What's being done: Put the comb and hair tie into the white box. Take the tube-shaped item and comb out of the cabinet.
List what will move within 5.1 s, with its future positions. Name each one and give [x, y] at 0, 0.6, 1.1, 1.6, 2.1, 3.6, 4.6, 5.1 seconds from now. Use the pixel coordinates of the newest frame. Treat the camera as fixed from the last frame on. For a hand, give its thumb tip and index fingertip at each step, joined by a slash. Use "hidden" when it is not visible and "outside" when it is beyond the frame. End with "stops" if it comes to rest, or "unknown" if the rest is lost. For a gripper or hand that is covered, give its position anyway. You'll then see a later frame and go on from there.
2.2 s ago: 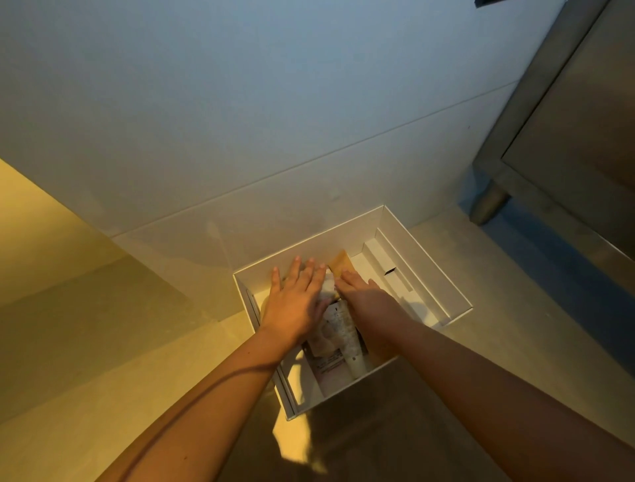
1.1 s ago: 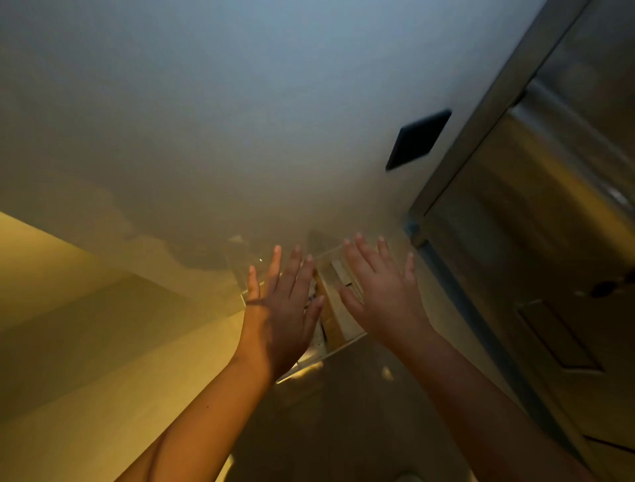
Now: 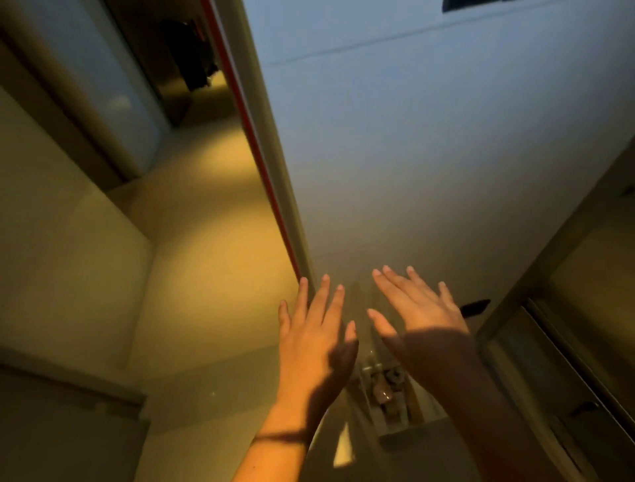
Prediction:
left hand: [353, 318]/[341, 277] [322, 425]/[276, 398] unknown
right hand: [366, 301]/[371, 258] [328, 411]/[282, 352] unknown

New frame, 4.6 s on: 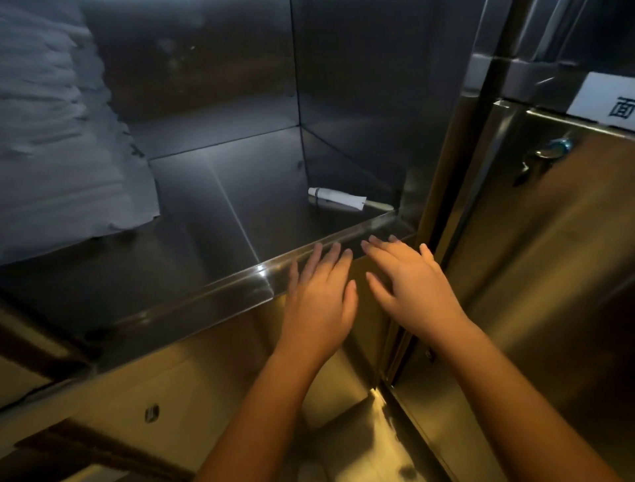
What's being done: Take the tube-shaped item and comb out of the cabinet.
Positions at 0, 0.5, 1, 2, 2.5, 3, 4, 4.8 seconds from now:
small white tube: [338, 198] [338, 198] [331, 197] [310, 230] [305, 234] [309, 243] [263, 321] outside
pale yellow comb: [369, 203] [369, 203] [349, 197] [332, 220] [332, 219] [341, 230] [303, 258] outside
left hand: [351, 276]/[350, 241] [353, 210]/[350, 183] [361, 206]/[353, 183] [326, 240]/[325, 228] [319, 252]/[321, 227] [329, 249]/[328, 232] [268, 340]/[280, 291] outside
right hand: [363, 270]/[358, 233] [358, 214]/[356, 187] [360, 206]/[355, 179] [341, 247]/[335, 225] [337, 250]/[326, 210] [347, 255]/[333, 224] [312, 318]/[283, 304] outside

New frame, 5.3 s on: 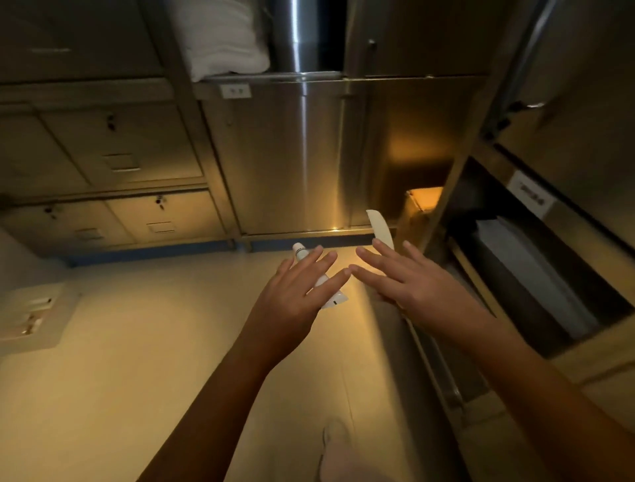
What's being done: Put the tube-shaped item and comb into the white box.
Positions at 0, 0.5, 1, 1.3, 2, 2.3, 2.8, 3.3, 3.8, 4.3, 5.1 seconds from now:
small white tube: [319, 275] [219, 204] [84, 201] outside outside outside outside outside outside outside [18, 324]
pale yellow comb: [385, 246] [270, 168] [135, 160] [51, 151] outside outside outside outside outside outside [28, 309]
left hand: [311, 300]/[338, 266] [224, 225]/[233, 194] [94, 221]/[97, 185] [5, 208]/[6, 168] outside outside outside outside outside outside [29, 328]/[23, 311]
right hand: [385, 306]/[357, 267] [280, 212]/[250, 186] [149, 195]/[110, 175] [66, 186]/[23, 167] [11, 142]/outside outside outside outside outside outside [36, 311]/[24, 317]

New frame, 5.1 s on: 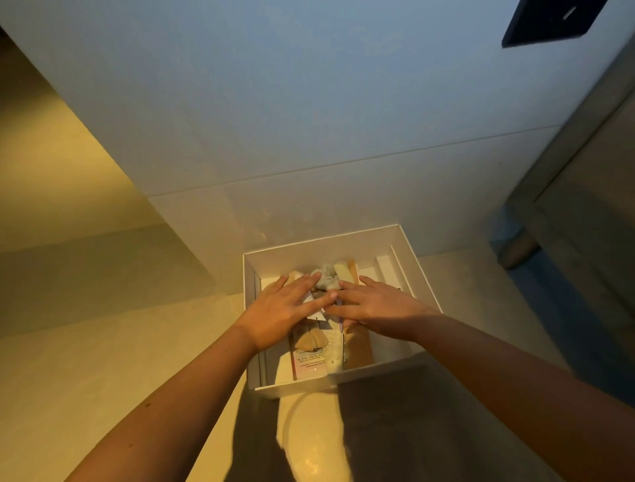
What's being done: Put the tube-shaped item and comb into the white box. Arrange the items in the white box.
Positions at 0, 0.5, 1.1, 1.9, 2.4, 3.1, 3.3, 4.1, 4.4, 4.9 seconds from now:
white open box: [339, 310] [339, 310] [339, 310] [339, 310] [339, 310] [339, 310] [343, 320] stops
small white tube: [306, 293] [298, 300] [291, 301] stops
pale yellow comb: [349, 290] [347, 295] [341, 355] stops
left hand: [298, 326]/[335, 289] [311, 329]/[320, 290] [275, 335]/[288, 296] [244, 345]/[261, 313] [242, 338]/[269, 313] [236, 337]/[256, 321] [234, 342]/[252, 328] [236, 351]/[256, 332] [207, 378]/[236, 354] [219, 364]/[238, 353]
right hand: [345, 319]/[321, 301] [339, 349]/[321, 304] [362, 323]/[344, 291] [427, 299]/[400, 278] [428, 309]/[400, 300] [433, 303]/[414, 302] [437, 312]/[415, 308] [432, 315]/[409, 313] [427, 314]/[407, 312] [419, 311]/[404, 310]

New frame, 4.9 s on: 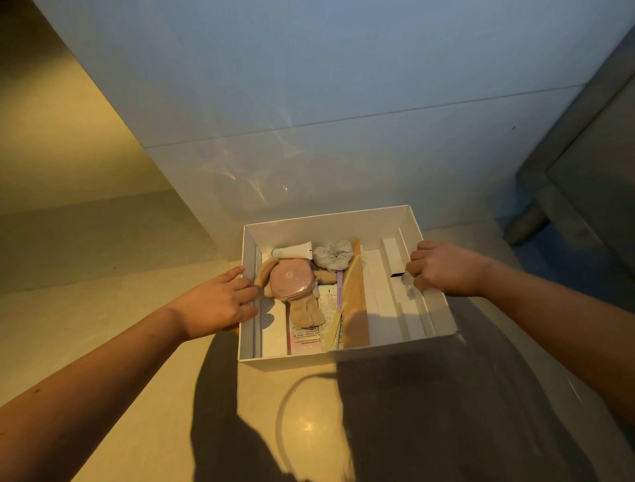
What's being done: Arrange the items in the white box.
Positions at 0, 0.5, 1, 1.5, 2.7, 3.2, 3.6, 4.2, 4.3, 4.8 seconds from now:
white open box: [340, 286] [339, 289] [339, 291] [339, 291] [338, 290] [339, 277] [354, 225] hidden hidden hidden
left hand: [220, 324]/[240, 314] [217, 328]/[237, 317] [229, 318]/[248, 308] [232, 328]/[237, 315] [227, 326]/[234, 313] [219, 318]/[226, 303] [172, 268]/[187, 252] unknown
right hand: [421, 281]/[406, 280] [422, 283]/[408, 279] [425, 281]/[410, 283] [426, 282]/[411, 280] [425, 282]/[410, 278] [431, 271]/[419, 269] [495, 225]/[471, 219] unknown

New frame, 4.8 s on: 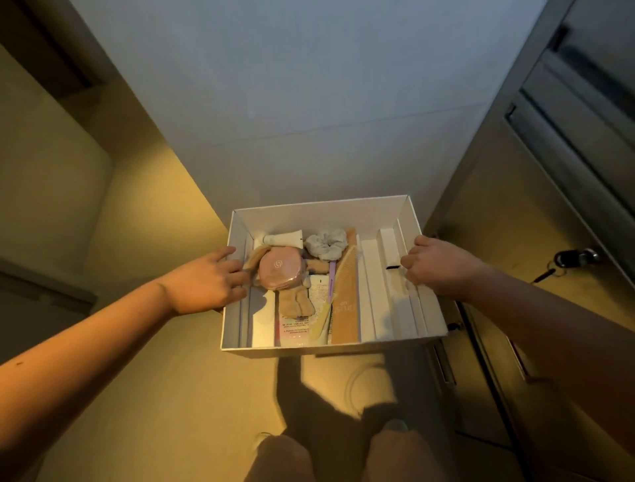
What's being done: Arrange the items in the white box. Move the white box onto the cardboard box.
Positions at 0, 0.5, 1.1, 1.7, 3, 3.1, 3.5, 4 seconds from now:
white open box: [329, 273] [306, 270] [162, 303] [3, 331] outside outside outside hidden
left hand: [214, 290]/[224, 290] [172, 300]/[185, 299] [12, 400]/[27, 385] outside outside outside unknown
right hand: [418, 277]/[403, 269] [410, 258]/[399, 260] [265, 262]/[254, 262] [96, 256]/[101, 262] outside outside outside unknown

